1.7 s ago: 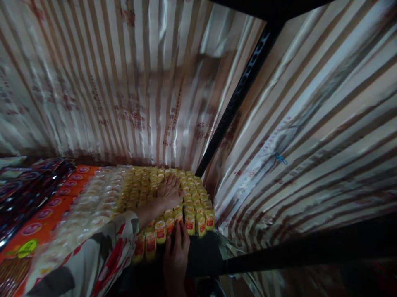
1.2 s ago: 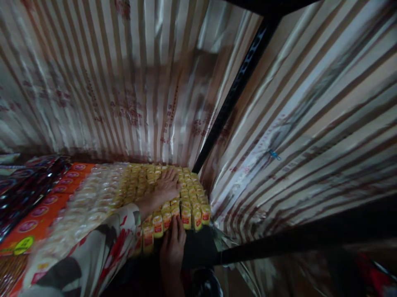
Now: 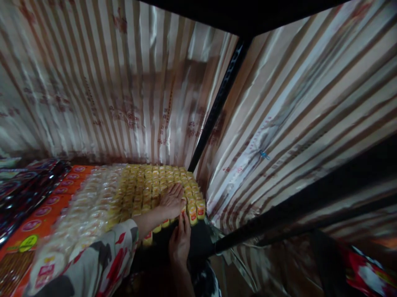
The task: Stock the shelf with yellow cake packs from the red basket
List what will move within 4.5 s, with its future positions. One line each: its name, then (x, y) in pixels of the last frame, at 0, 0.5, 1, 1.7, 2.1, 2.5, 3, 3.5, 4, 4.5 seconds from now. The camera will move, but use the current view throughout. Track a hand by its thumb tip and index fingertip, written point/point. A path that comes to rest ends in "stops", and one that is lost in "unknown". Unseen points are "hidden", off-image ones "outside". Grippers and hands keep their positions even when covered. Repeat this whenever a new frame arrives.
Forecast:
left hand: (184, 199)/(184, 190) (184, 189)/(180, 180) (182, 183)/(180, 176) (197, 200)/(195, 188) (186, 240)/(191, 221) (182, 250)/(190, 235) (185, 242)/(192, 229) (188, 245)/(192, 227) (161, 267)/(167, 249) (147, 259)/(153, 240)

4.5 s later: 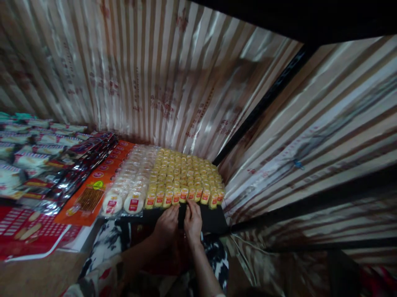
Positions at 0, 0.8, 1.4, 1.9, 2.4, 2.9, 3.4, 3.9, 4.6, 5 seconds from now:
left hand: (176, 220)/(180, 210) (168, 217)/(173, 206) (150, 215)/(157, 202) (151, 217)/(156, 203) (158, 218)/(163, 206) (158, 215)/(163, 202) (168, 216)/(172, 203) (167, 216)/(172, 203) (176, 215)/(179, 204) (176, 215)/(179, 205)
right hand: (190, 208)/(187, 198) (177, 211)/(174, 198) (177, 212)/(173, 199) (162, 215)/(159, 197) (162, 211)/(159, 195) (169, 216)/(166, 198) (174, 213)/(170, 198) (177, 212)/(173, 197) (183, 211)/(180, 198) (184, 210)/(182, 195)

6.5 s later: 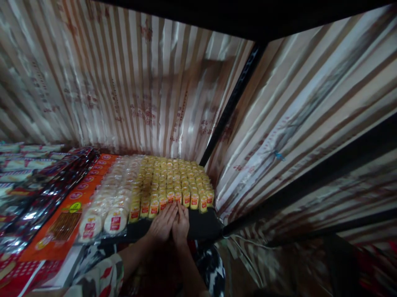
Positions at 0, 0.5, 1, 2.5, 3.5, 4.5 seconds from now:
left hand: (172, 221)/(178, 208) (176, 220)/(181, 206) (179, 220)/(181, 206) (185, 214)/(189, 201) (191, 220)/(196, 208) (199, 221)/(206, 211)
right hand: (178, 214)/(176, 203) (180, 211)/(178, 204) (184, 212)/(184, 200) (192, 213)/(190, 200) (202, 215)/(203, 204) (210, 214)/(211, 206)

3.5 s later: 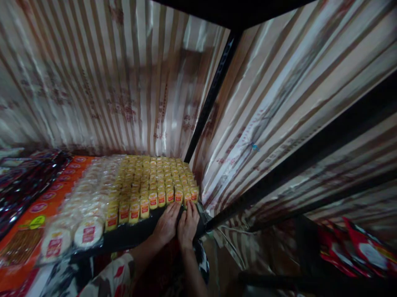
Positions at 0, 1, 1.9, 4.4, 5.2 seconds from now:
left hand: (176, 219)/(181, 206) (184, 219)/(191, 208) (188, 221)/(192, 207) (122, 269)/(129, 262) (122, 271)/(127, 259)
right hand: (186, 213)/(187, 202) (194, 211)/(196, 202) (190, 203)/(192, 195) (137, 250)/(136, 252) (142, 261)/(143, 245)

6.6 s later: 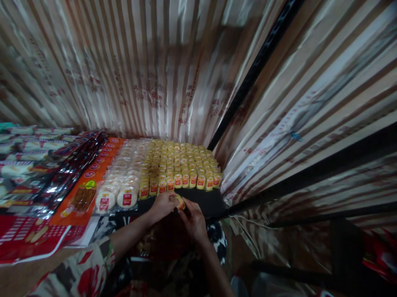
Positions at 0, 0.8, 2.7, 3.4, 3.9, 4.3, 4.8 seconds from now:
yellow cake pack with red label: (179, 202) (180, 187) stops
yellow cake pack with red label: hidden hidden hidden hidden (167, 226) (174, 213) (190, 198)
left hand: (177, 200)/(179, 202) (173, 199)/(177, 187) (158, 235)/(158, 232) (154, 227)/(159, 229) (158, 223)/(162, 222) (167, 226)/(167, 224) (177, 210)/(179, 201)
right hand: (181, 209)/(180, 198) (181, 191)/(183, 190) unknown

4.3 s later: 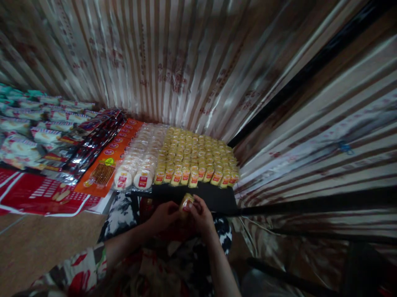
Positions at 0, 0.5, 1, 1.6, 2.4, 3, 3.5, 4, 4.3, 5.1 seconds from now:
yellow cake pack with red label: (187, 203) (205, 191) (204, 182) stops
yellow cake pack with red label: hidden hidden hidden hidden hidden hidden hidden (166, 214) (169, 218) (189, 203)
left hand: (180, 214)/(180, 212) (191, 201)/(194, 193) (193, 197)/(199, 189) (190, 192)/(195, 183) unknown
right hand: (190, 204)/(191, 197) (205, 196)/(206, 193) (204, 184)/(205, 181) (204, 183)/(202, 185) (168, 219)/(162, 214) unknown

